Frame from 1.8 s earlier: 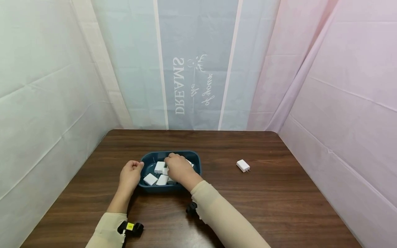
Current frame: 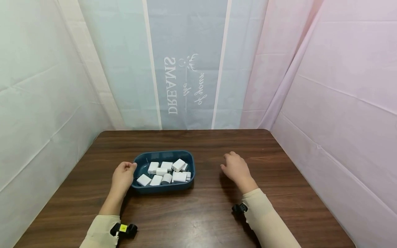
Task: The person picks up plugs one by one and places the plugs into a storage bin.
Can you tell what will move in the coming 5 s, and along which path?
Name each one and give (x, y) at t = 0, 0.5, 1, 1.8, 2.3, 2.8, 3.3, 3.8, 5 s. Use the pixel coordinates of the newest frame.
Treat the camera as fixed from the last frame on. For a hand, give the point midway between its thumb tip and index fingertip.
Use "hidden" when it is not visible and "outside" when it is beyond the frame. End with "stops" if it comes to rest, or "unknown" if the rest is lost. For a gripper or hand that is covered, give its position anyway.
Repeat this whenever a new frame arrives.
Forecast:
white charger plug: (236, 163) (235, 162) (234, 163) (230, 161) (224, 161) (217, 161) (210, 160) (204, 159) (183, 163)
right hand: (227, 162) (241, 166) (243, 167) (237, 166) (230, 164) (223, 164) (216, 162) (209, 161) (189, 164)

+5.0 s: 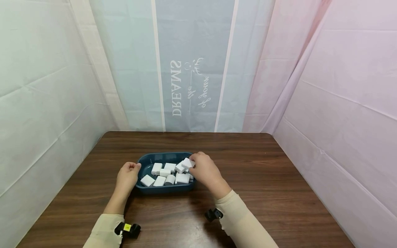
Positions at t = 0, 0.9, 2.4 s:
white charger plug: (187, 164) (176, 170) (160, 179)
right hand: (193, 166) (179, 173) (161, 181)

